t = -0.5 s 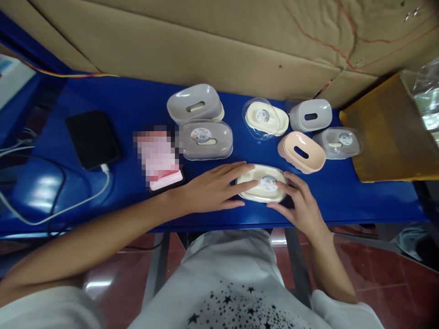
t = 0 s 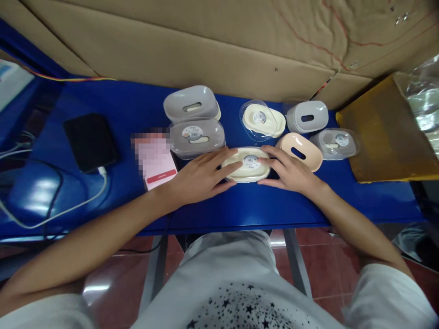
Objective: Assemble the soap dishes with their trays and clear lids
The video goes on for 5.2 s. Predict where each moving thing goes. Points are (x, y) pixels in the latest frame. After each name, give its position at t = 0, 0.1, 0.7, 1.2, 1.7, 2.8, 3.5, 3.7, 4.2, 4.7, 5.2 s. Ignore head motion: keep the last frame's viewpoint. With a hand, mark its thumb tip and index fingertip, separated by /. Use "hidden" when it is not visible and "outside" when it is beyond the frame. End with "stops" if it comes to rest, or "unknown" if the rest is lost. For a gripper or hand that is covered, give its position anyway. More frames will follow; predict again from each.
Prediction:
grey soap dish: (198, 140) (198, 140) (198, 140) (198, 140) (198, 140) (198, 140) (198, 140) (198, 140) (198, 140) (198, 140) (194, 129)
clear lid with sticker: (197, 135) (197, 135) (197, 135) (197, 135) (197, 135) (197, 135) (197, 135) (197, 135) (197, 135) (197, 135) (192, 124)
peach soap dish: (300, 152) (300, 152) (300, 152) (297, 149) (261, 176) (240, 183) (239, 171) (239, 170) (239, 175) (234, 177) (250, 163)
cream tray: (246, 166) (247, 165) (247, 166) (252, 182) (242, 182) (241, 183) (238, 170) (238, 170) (238, 174) (233, 175) (251, 163)
clear lid with sticker: (248, 163) (249, 162) (251, 159) (264, 147) (264, 147) (264, 138) (246, 168) (245, 168) (244, 170) (241, 172) (255, 159)
left hand: (233, 180)/(241, 164) (232, 179)/(241, 163) (233, 177)/(244, 157) (235, 196)/(234, 193) (238, 195)/(252, 161) (230, 196)/(236, 177) (233, 192)/(242, 147) (234, 192)/(242, 148) (233, 192)/(245, 154) (234, 192)/(245, 153) (211, 148)/(214, 129)
right hand: (259, 184)/(256, 161) (259, 184)/(256, 160) (265, 178)/(265, 155) (291, 166)/(293, 139) (271, 203)/(261, 180) (264, 165)/(268, 145) (263, 188)/(248, 172) (261, 188)/(248, 170) (257, 191)/(244, 175) (254, 193)/(241, 181) (264, 182)/(255, 163)

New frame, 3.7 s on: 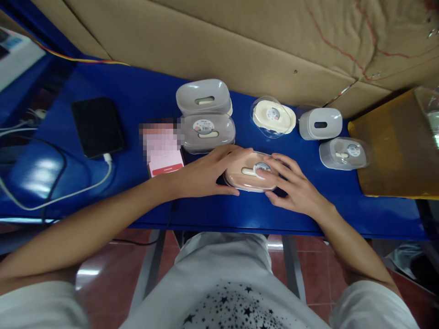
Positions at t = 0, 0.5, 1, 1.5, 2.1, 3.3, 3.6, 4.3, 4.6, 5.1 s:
grey soap dish: (208, 133) (208, 133) (208, 133) (210, 124) (227, 139) (222, 116) stops
clear lid with sticker: (206, 129) (206, 129) (206, 129) (210, 119) (226, 133) (221, 112) stops
cream tray: (209, 134) (209, 134) (209, 134) (217, 137) (228, 140) (222, 119) stops
peach soap dish: (251, 172) (250, 176) (246, 177) (264, 165) (273, 164) (237, 161) stops
cream tray: (249, 171) (248, 175) (242, 176) (263, 166) (273, 164) (233, 160) stops
clear lid with sticker: (254, 169) (253, 171) (250, 174) (267, 161) (276, 160) (240, 156) stops
grey soap dish: (203, 99) (203, 99) (203, 99) (203, 99) (203, 99) (205, 91) (207, 90) (237, 82) (277, 202) (270, 186)
cream tray: (226, 110) (226, 110) (226, 110) (226, 110) (226, 110) (207, 94) (208, 92) (249, 100) (276, 202) (268, 187)
clear lid with sticker: (271, 116) (271, 116) (271, 116) (271, 116) (271, 116) (271, 116) (272, 116) (285, 130) stops
left hand: (239, 193)/(253, 149) (238, 193)/(255, 155) (239, 192)/(255, 154) (221, 145)/(226, 126) (223, 153)/(233, 134) (201, 105)/(201, 94) (197, 107)/(206, 97) (217, 115)/(219, 95) (257, 217)/(265, 213) (245, 196)/(264, 197)
right hand: (267, 191)/(258, 172) (262, 194)/(252, 177) (259, 196)/(249, 183) (270, 185)/(265, 165) (272, 179)/(272, 161) (255, 151)/(242, 133) (266, 138)/(264, 122) (283, 147)/(288, 124) (284, 148)/(286, 127) (271, 208)/(264, 184)

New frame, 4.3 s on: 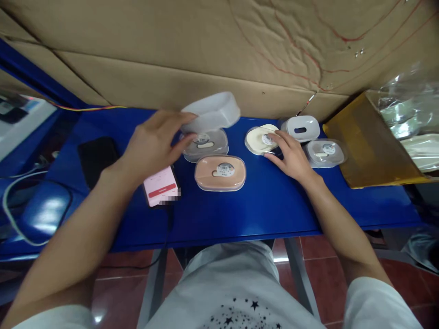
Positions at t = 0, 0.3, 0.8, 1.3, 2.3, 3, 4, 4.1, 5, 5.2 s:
grey soap dish: (210, 111) (264, 207) (256, 193) (260, 175) (248, 203) (244, 192) (244, 191) (241, 185) (229, 162) (229, 162)
cream tray: (223, 122) (264, 207) (255, 194) (249, 191) (245, 203) (243, 192) (239, 191) (236, 186) (228, 163) (228, 163)
clear lid with sticker: (264, 140) (264, 140) (264, 142) (264, 142) (264, 142) (263, 144) (245, 188) (242, 182) (230, 158) (230, 158)
cream tray: (263, 139) (263, 139) (263, 139) (263, 139) (263, 139) (263, 139) (263, 139) (263, 139) (255, 200) (251, 200)
grey soap dish: (300, 129) (300, 129) (300, 129) (300, 129) (300, 129) (300, 129) (300, 129) (300, 129) (299, 131) (287, 140)
left hand: (198, 139)/(199, 122) (247, 223)/(256, 218) (235, 205)/(251, 203) (237, 212)/(244, 209) (238, 223)/(247, 191) (235, 212)/(239, 177) (235, 209)/(243, 197) (232, 202)/(239, 194) (237, 222)/(244, 209) (234, 213)/(235, 210)
right hand: (265, 155)/(267, 135) (266, 156)/(266, 137) (261, 213)/(251, 192) (275, 187)/(263, 174) (252, 229)/(241, 213) (266, 166)/(267, 142) (255, 211)/(245, 189) (259, 196)/(248, 174) (294, 151)/(290, 133) (283, 156)/(276, 149)

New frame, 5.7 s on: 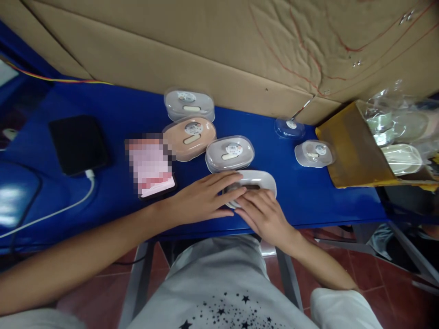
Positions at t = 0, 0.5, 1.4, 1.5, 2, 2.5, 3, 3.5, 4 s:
grey soap dish: (230, 155) (230, 155) (230, 155) (230, 155) (230, 155) (230, 155) (230, 155) (232, 148) (241, 142)
cream tray: (230, 156) (230, 156) (230, 156) (230, 156) (230, 156) (230, 156) (230, 156) (232, 149) (240, 143)
clear lid with sticker: (232, 151) (232, 151) (232, 151) (232, 151) (232, 151) (232, 151) (232, 151) (235, 142) (243, 138)
cream tray: (237, 205) (247, 194) (243, 191) (244, 192) (246, 193) (245, 192) (242, 195) (272, 139) (266, 126)
grey soap dish: (252, 187) (248, 193) (245, 190) (246, 192) (247, 193) (248, 192) (246, 196) (274, 138) (267, 125)
clear lid with sticker: (290, 128) (290, 128) (269, 149) (273, 158) (283, 171) (251, 188) (248, 193) (276, 133) (269, 119)
left hand: (233, 209)/(243, 190) (231, 211)/(234, 205) (230, 209)/(230, 207) (230, 210)/(231, 207) (232, 211)/(243, 197) (234, 210)/(243, 198) (234, 206)/(238, 202) (223, 174)/(223, 163) (220, 161)/(220, 137)
right hand: (239, 211)/(230, 198) (259, 212)/(252, 197) (269, 162)/(269, 143) (268, 174)/(268, 149) (281, 192)/(288, 165) (255, 212)/(256, 184) (260, 214)/(258, 205) (280, 158)/(281, 139) unknown

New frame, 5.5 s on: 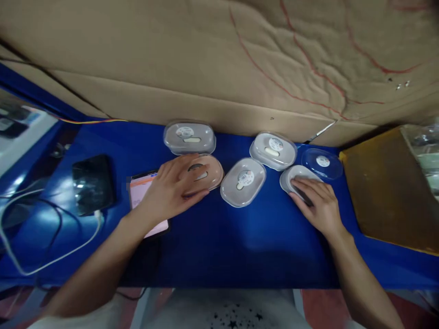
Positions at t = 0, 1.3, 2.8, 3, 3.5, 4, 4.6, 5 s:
grey soap dish: (190, 139) (190, 139) (190, 139) (190, 139) (190, 139) (190, 139) (193, 141) (199, 139)
peach soap dish: (200, 175) (215, 190) (216, 198) (217, 198) (217, 198) (215, 215) (211, 237) (211, 237)
cream tray: (200, 176) (221, 226) stops
clear lid with sticker: (198, 169) (212, 187) (203, 178) (189, 183) stops
grey soap dish: (243, 183) (263, 198) (267, 205) (267, 205) (267, 203) (270, 209) (304, 195) (293, 209)
clear lid with sticker: (245, 179) (266, 199) (288, 193) (273, 214) stops
grey soap dish: (299, 182) (329, 206) stops
left hand: (206, 189)/(207, 171) (222, 199)/(229, 172) (211, 189)/(211, 170) (223, 209)/(223, 193) (222, 208)/(230, 197) (224, 206)/(237, 189) (181, 156)/(190, 133) (189, 153)/(192, 127)
right hand: (292, 193)/(289, 182) (266, 206)/(267, 188) (284, 193)/(290, 173) (275, 214)/(274, 193) (259, 222)/(252, 207) (272, 221)/(264, 204) (294, 195)/(297, 179) (278, 184)/(274, 168)

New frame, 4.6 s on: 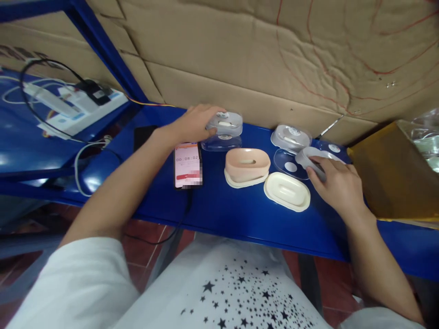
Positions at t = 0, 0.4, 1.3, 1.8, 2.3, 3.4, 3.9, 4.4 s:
grey soap dish: (225, 125) (228, 128) (234, 132) (243, 139) (237, 134) stops
peach soap dish: (248, 164) (248, 164) (248, 164) (248, 164) (248, 164) (252, 171) (260, 164) (260, 160)
clear lid with sticker: (222, 143) (222, 143) (222, 143) (222, 143) (222, 143) (233, 169) (237, 159) (234, 154)
grey soap dish: (291, 140) (291, 140) (291, 140) (291, 140) (288, 141) (281, 142) stops
clear lid with sticker: (292, 134) (292, 134) (292, 134) (292, 134) (290, 134) (308, 138) (305, 139) (305, 139)
left hand: (217, 131)/(227, 116) (221, 134)/(225, 116) (229, 140)/(231, 137) (240, 142)/(245, 133) (231, 142)/(235, 134) (243, 174)/(248, 154) (245, 170)/(249, 159) (242, 155)/(249, 140)
right hand: (309, 169)/(311, 158) (295, 155)/(292, 145) (257, 150)/(249, 141) (255, 144)/(249, 142) (281, 146)/(280, 125) (319, 130)/(310, 128) (326, 163)/(327, 153) unknown

